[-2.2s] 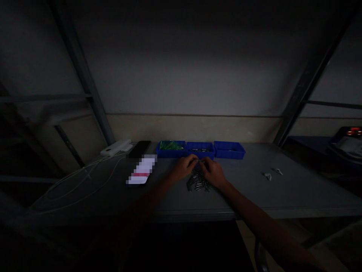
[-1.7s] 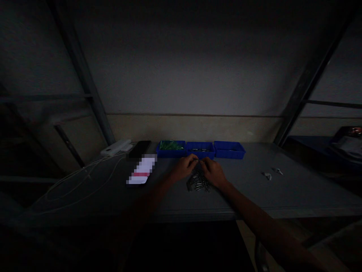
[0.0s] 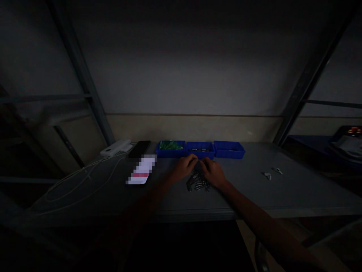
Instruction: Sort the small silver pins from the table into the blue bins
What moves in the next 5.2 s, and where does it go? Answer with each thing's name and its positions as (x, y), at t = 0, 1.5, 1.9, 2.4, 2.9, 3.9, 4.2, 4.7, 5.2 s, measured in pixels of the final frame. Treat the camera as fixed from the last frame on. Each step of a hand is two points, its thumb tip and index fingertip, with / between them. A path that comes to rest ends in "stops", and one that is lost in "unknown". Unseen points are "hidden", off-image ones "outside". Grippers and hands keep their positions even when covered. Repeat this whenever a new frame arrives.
small silver pin: (200, 160) (199, 161) (198, 161) (199, 163) (214, 152) (213, 151) hidden hidden hidden
left hand: (197, 161)/(198, 161) (197, 161)/(195, 167) (196, 160)/(195, 166) (196, 160)/(198, 163) (198, 167)/(199, 169) (198, 171)/(200, 170) (196, 174)/(196, 172) (194, 171)/(193, 170) (196, 168)/(196, 169)
right hand: (200, 162)/(200, 164) (200, 163)/(201, 168) (198, 164)/(199, 165) (199, 165)/(200, 166) (213, 152)/(214, 155) (214, 151)/(215, 153) (213, 152)/(214, 153) (200, 164)/(199, 167) (199, 165)/(199, 167)

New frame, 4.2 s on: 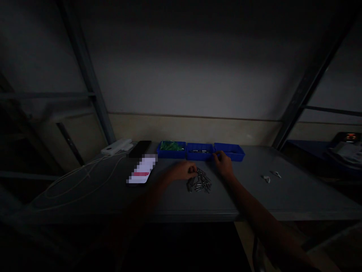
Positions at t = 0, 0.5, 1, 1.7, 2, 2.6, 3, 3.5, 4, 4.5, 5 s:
small silver pin: (196, 172) (195, 170) (197, 167) (199, 167) (199, 166) (199, 166) (199, 165) (199, 164) stops
left hand: (196, 175)/(196, 173) (194, 172)/(193, 171) (196, 169)/(196, 171) (197, 166)/(198, 167) (197, 165)/(198, 166) (196, 165)/(197, 164) (195, 165)/(196, 163) (195, 165)/(196, 163) (196, 164)/(198, 161) (197, 164)/(198, 161) (199, 162)/(198, 161)
right hand: (214, 154)/(214, 155) (200, 165)/(199, 168) (200, 166)/(199, 169) (200, 169)/(199, 165) (199, 169)/(198, 166) (201, 169)/(200, 168) (201, 168)/(201, 166) stops

